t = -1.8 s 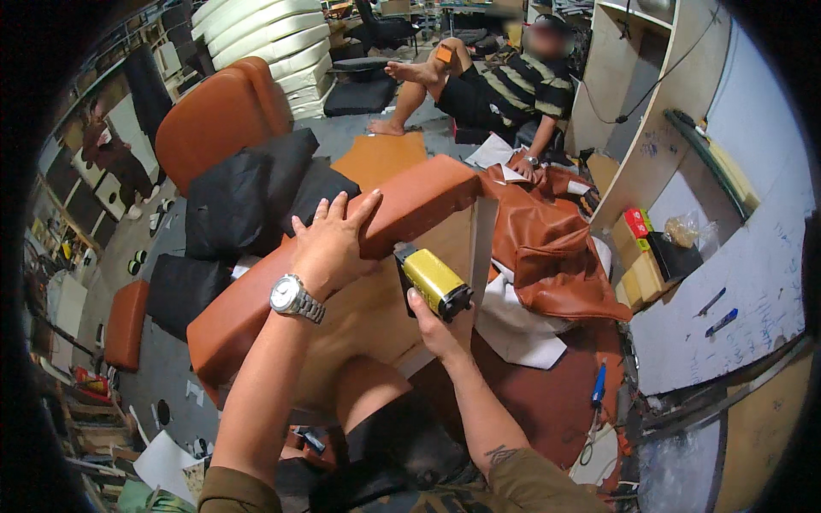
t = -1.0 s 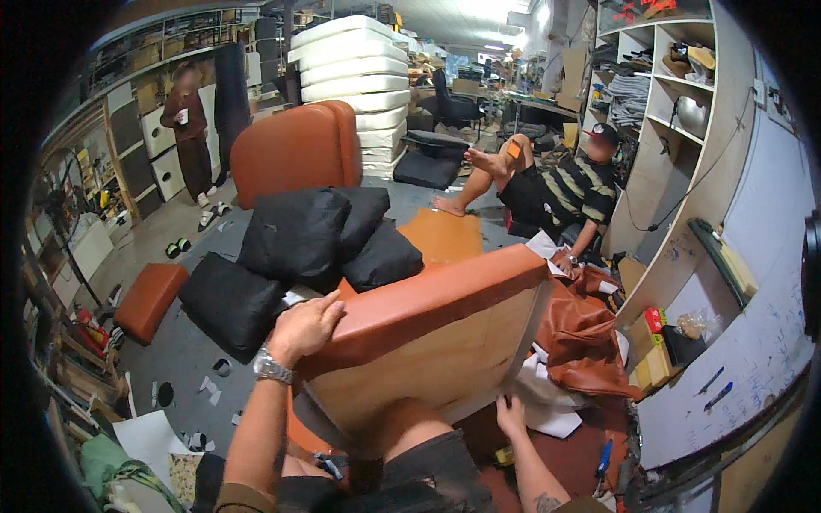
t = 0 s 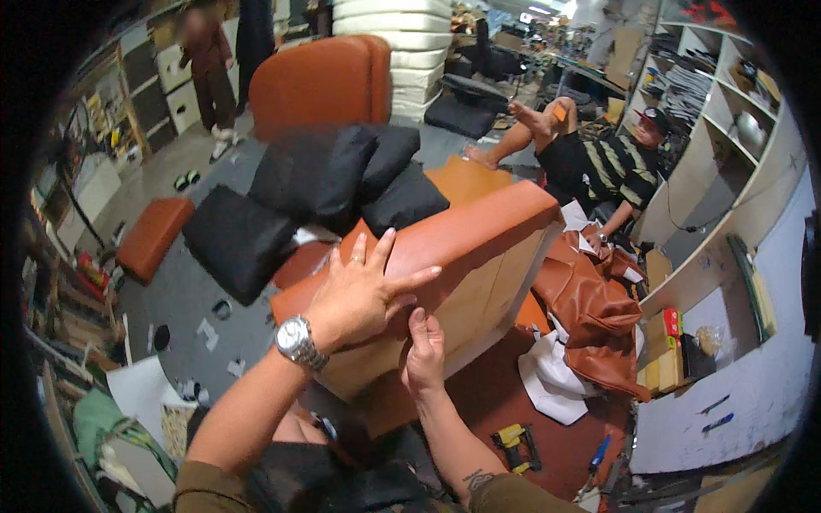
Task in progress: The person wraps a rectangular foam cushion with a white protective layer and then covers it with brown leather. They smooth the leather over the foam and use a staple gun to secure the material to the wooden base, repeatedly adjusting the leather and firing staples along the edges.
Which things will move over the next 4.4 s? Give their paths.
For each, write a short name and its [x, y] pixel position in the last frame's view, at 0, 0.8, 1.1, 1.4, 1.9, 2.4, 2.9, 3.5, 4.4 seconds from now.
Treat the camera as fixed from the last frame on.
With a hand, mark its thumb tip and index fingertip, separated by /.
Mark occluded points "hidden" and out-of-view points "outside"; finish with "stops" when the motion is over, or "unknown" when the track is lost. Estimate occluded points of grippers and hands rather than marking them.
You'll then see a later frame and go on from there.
brown leather cushion with wooden base: [436, 289] [412, 282] [411, 284] [409, 283] [405, 278] [409, 282] [412, 280] [420, 283] [420, 298]
yellow and black staple gun: [516, 445] [518, 438] [502, 413] [487, 316] [423, 325] [385, 340] [355, 357] [497, 388] hidden
left hand: [407, 302]/[430, 274] [399, 284]/[375, 219] [398, 283]/[378, 221] [396, 283]/[376, 222] [384, 278]/[374, 219] [323, 314]/[326, 259] [311, 328]/[319, 251] [343, 339]/[321, 258] [361, 304]/[333, 209]
right hand: [420, 308]/[404, 307] [490, 444]/[527, 436] [497, 404]/[498, 403] [473, 331]/[480, 320] [414, 337]/[422, 323] [374, 348]/[384, 337] [357, 369]/[367, 349] [489, 396]/[504, 383] [486, 362]/[488, 359]

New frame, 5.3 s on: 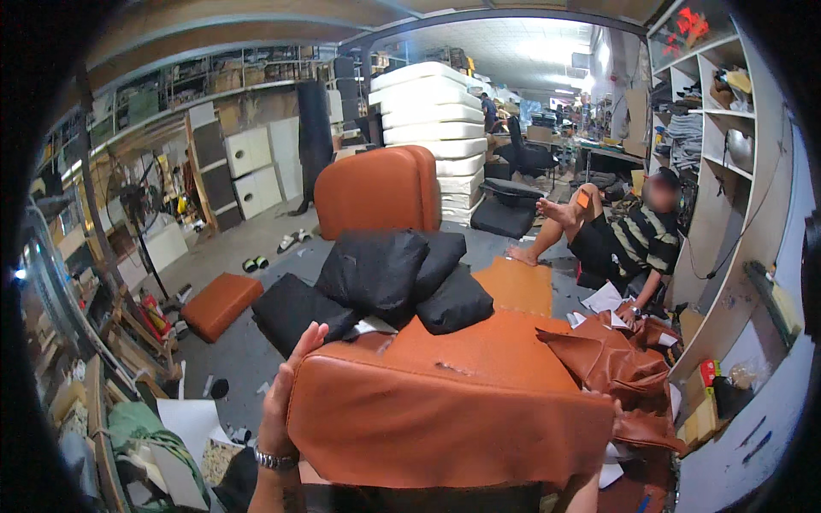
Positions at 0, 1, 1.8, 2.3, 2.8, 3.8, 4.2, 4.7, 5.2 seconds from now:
brown leather cushion with wooden base: [443, 423] [487, 423] [432, 402] [434, 379] [428, 347] [416, 339] [412, 338] [403, 335] [400, 338]
left hand: [285, 362]/[318, 327] [389, 409]/[390, 405] [347, 429]/[371, 423] [362, 376]/[381, 367] [329, 319]/[356, 323] [346, 352]/[340, 329] [348, 346]/[340, 317] [348, 336]/[340, 302] [353, 333]/[344, 299]
right hand: [617, 402]/[607, 397] [471, 468]/[477, 451] [372, 475]/[367, 459] [394, 375]/[386, 377] [373, 384]/[372, 393] [344, 375]/[337, 390] [405, 382]/[405, 376] [515, 473]/[525, 473] [504, 471]/[511, 463]

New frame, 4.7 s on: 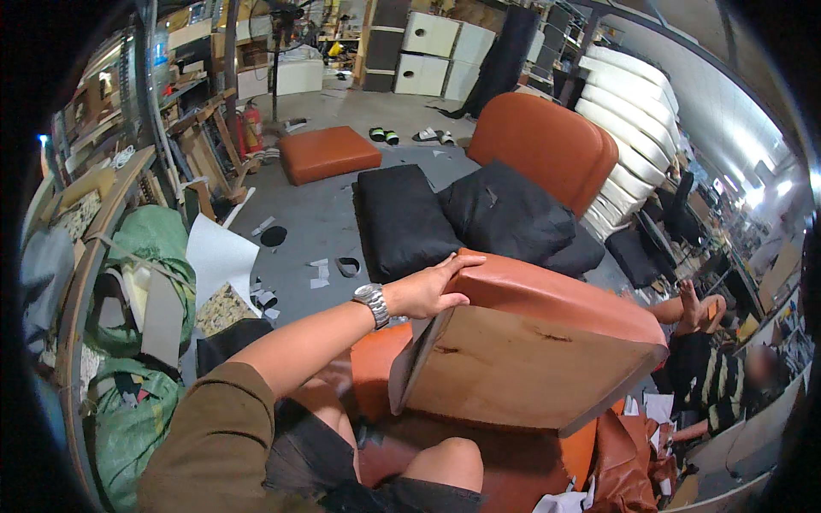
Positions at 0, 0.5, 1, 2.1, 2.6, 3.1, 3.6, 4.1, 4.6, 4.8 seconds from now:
brown leather cushion with wooden base: [526, 346] [518, 344] [532, 350] [552, 384] [574, 436] [548, 422] [581, 479] [586, 478] [578, 463] [580, 464]
yellow and black staple gun: hidden hidden [507, 387] outside outside stops
left hand: [466, 303]/[483, 258] [472, 300]/[486, 255] [462, 314]/[481, 266] [461, 367]/[465, 332] [435, 392]/[457, 360] [435, 251]/[446, 246] outside outside/[601, 508] outside/[594, 512] outside/[594, 512]
right hand: [480, 505]/[485, 509] [476, 501]/[486, 497] [483, 399]/[492, 392] outside [662, 483]/[661, 474] [623, 497]/[618, 485] outside outside outside outside

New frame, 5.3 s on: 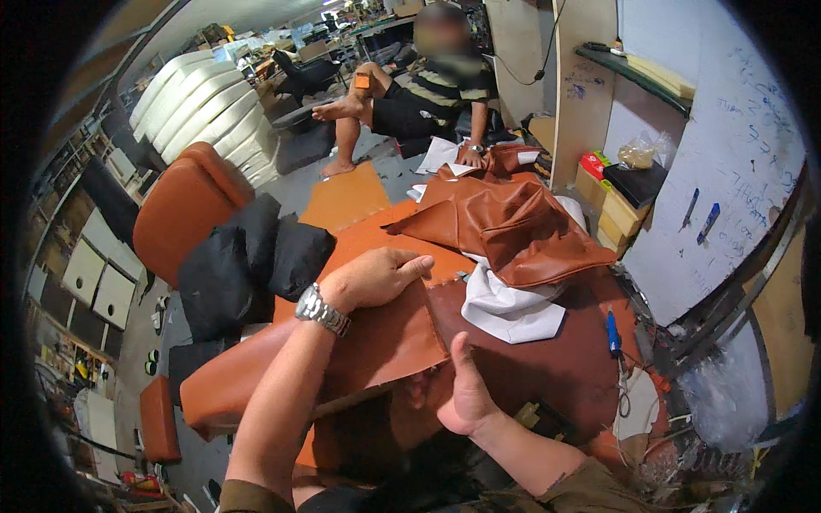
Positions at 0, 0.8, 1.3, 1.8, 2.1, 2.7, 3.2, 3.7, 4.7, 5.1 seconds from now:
brown leather cushion with wooden base: [321, 366] [334, 350] [324, 357] [314, 323] [312, 314] [308, 317] [300, 321] [298, 351] [334, 407] [330, 395]
yellow and black staple gun: [536, 421] [536, 421] [536, 421] [536, 421] [542, 420] [461, 315] [420, 295] [542, 428] hidden hidden
left hand: [422, 257]/[416, 269] [434, 317]/[424, 272] [423, 331]/[427, 263] [403, 274]/[397, 214] [396, 252]/[388, 198] [399, 253]/[386, 199] [387, 237]/[388, 204] [423, 260]/[413, 221] [253, 502]/[260, 485] [234, 480]/[243, 463]
right hand: [457, 339]/[424, 359] [427, 350]/[415, 350] [428, 330]/[415, 323] [501, 373]/[508, 365] [544, 434]/[549, 414] [466, 348]/[472, 335] [434, 323]/[439, 312] [530, 398]/[545, 387] [518, 285]/[495, 268] [501, 253]/[485, 238]

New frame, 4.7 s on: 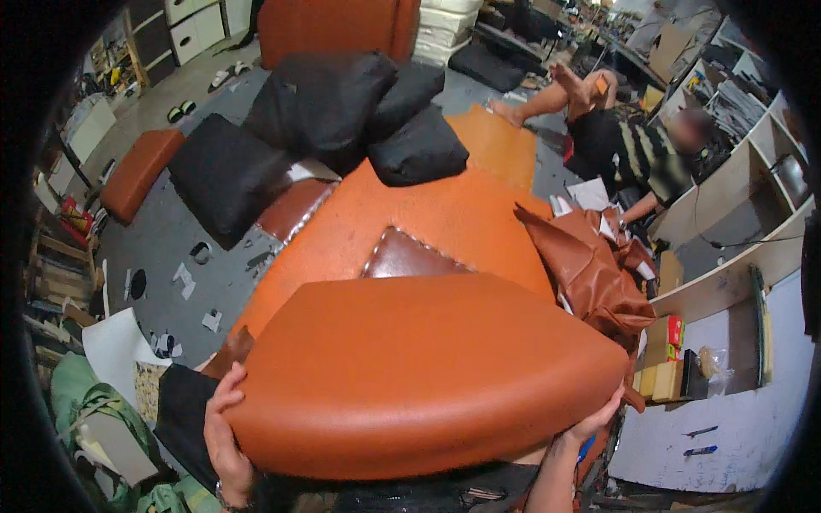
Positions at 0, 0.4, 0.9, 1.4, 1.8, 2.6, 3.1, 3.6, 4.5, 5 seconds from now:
brown leather cushion with wooden base: [423, 378] [439, 368] [407, 303] [443, 328] [449, 319] [459, 291] [465, 278] [458, 279] [426, 282] [429, 284]
yellow and black staple gun: hidden hidden hidden hidden hidden hidden hidden hidden [488, 475] [528, 397]
left hand: [216, 418]/[235, 395] [211, 387]/[236, 361] [194, 250]/[208, 247] [388, 382]/[407, 369] [393, 331]/[406, 328] [453, 318]/[458, 328] [458, 254]/[413, 197] [452, 283]/[416, 188] [454, 256]/[431, 175] [455, 267]/[433, 187]
right hand: [622, 391]/[617, 361] [627, 355]/[623, 329] [628, 269]/[621, 256] [523, 358]/[516, 346] [483, 337]/[462, 324] [508, 302]/[472, 301] [471, 289]/[453, 329] [477, 315]/[461, 312] [464, 486]/[507, 466] [484, 378]/[500, 358]

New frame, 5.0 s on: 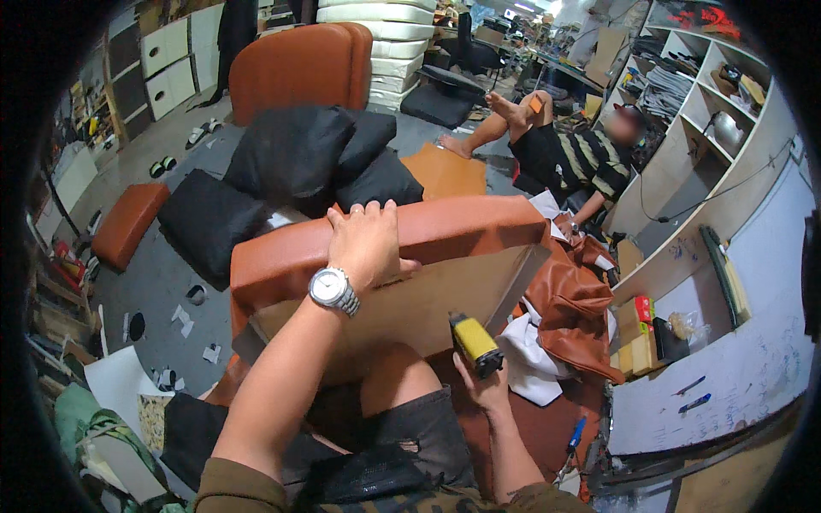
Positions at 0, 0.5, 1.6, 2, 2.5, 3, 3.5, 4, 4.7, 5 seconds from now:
brown leather cushion with wooden base: [391, 282] [392, 279] [401, 285] [412, 277] [424, 285] [459, 288] [461, 291] [449, 287] [405, 282] [389, 283]
yellow and black staple gun: [475, 344] [452, 310] [448, 317] [483, 381] [483, 417] [483, 448] [483, 448] [483, 448] [483, 448] [485, 442]
left hand: [409, 266]/[385, 210] [409, 274]/[386, 207] [403, 279]/[383, 212] [407, 280]/[386, 207] [479, 207]/[462, 215] [500, 236]/[502, 220] [506, 279]/[536, 266] [512, 241]/[495, 207] [504, 265]/[491, 206] [500, 234]/[493, 205]
right hand: [453, 361]/[464, 344] [426, 321]/[433, 314] [427, 331]/[431, 323] [473, 393]/[488, 379] [508, 284]/[487, 286] [503, 286]/[489, 298] [505, 291]/[491, 285] [515, 284]/[499, 290] [475, 416]/[485, 410] [476, 454]/[492, 447]

